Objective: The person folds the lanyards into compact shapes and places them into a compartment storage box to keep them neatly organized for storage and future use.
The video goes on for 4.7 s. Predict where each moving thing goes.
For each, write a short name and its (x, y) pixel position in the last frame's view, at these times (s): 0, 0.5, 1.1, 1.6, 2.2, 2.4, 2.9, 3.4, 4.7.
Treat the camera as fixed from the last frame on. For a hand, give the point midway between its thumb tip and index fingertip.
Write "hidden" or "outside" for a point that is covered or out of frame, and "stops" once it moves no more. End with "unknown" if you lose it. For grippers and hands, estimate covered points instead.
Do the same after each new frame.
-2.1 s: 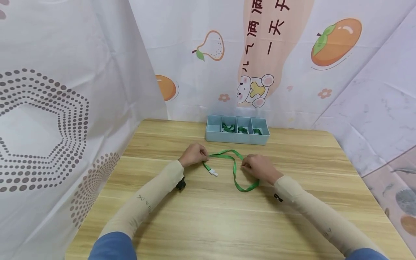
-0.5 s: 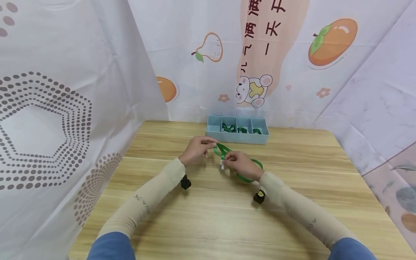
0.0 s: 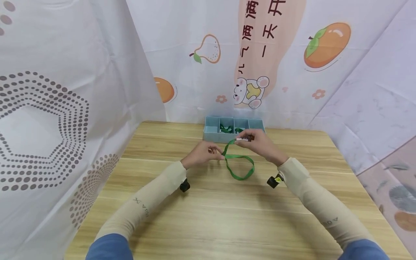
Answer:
green lanyard with white clip: (229, 157) (229, 157) (238, 138) (239, 131) (254, 126) (254, 126) (256, 126) (255, 125) (235, 147)
left hand: (223, 155) (236, 137) (236, 152) (223, 154) (213, 168) (209, 163) (205, 161) (204, 156) (190, 140)
right hand: (235, 143) (239, 134) (252, 102) (268, 92) (291, 87) (297, 88) (305, 89) (305, 91) (272, 129)

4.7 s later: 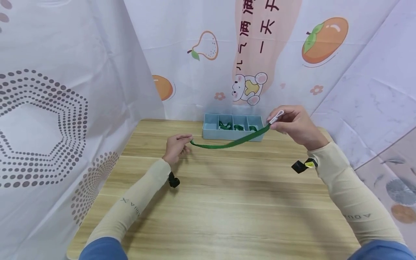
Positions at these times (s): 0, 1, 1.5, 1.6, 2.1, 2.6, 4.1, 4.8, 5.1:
green lanyard with white clip: (234, 143) (225, 167) (226, 160) (226, 160) (225, 159) (225, 160) (229, 146) (218, 156) (217, 159)
left hand: (189, 137) (203, 131) (219, 137) (222, 138) (228, 143) (228, 144) (219, 153) (213, 143) (213, 143)
right hand: (270, 124) (245, 146) (231, 143) (230, 143) (231, 141) (231, 143) (237, 137) (222, 172) (220, 181)

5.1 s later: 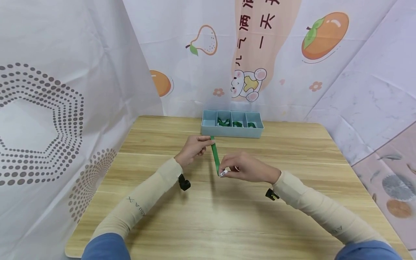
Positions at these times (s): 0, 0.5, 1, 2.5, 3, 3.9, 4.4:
green lanyard with white clip: (216, 156) (218, 154) (226, 154) (230, 152) (231, 147) (226, 147) (224, 151)
left hand: (212, 139) (218, 142) (226, 150) (225, 156) (225, 156) (223, 149) (223, 147)
right hand: (219, 178) (223, 161) (228, 148) (232, 145) (236, 139) (227, 151) (223, 161)

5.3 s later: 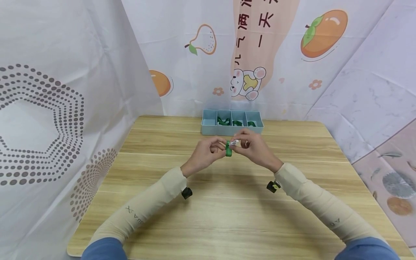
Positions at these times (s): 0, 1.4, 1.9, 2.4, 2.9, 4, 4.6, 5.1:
left hand: (227, 149) (230, 153) (228, 151) (225, 148) (223, 147) (201, 127) stops
right hand: (229, 147) (230, 144) (229, 151) (224, 156) (226, 153) (231, 152) (233, 153) (230, 149)

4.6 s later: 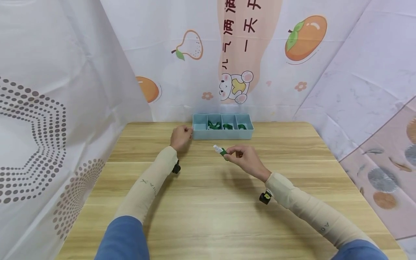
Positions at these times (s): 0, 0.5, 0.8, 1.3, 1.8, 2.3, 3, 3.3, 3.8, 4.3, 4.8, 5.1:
green lanyard with white clip: (221, 151) (219, 146) (214, 141) (210, 129) (205, 123) (201, 120) (201, 119) (200, 119) (198, 121) (199, 121) (196, 125) (195, 127)
right hand: (223, 157) (221, 153) (216, 146) (211, 134) (206, 127) (203, 125) (203, 123) (202, 124) (202, 124) (202, 122) (199, 127) (198, 127)

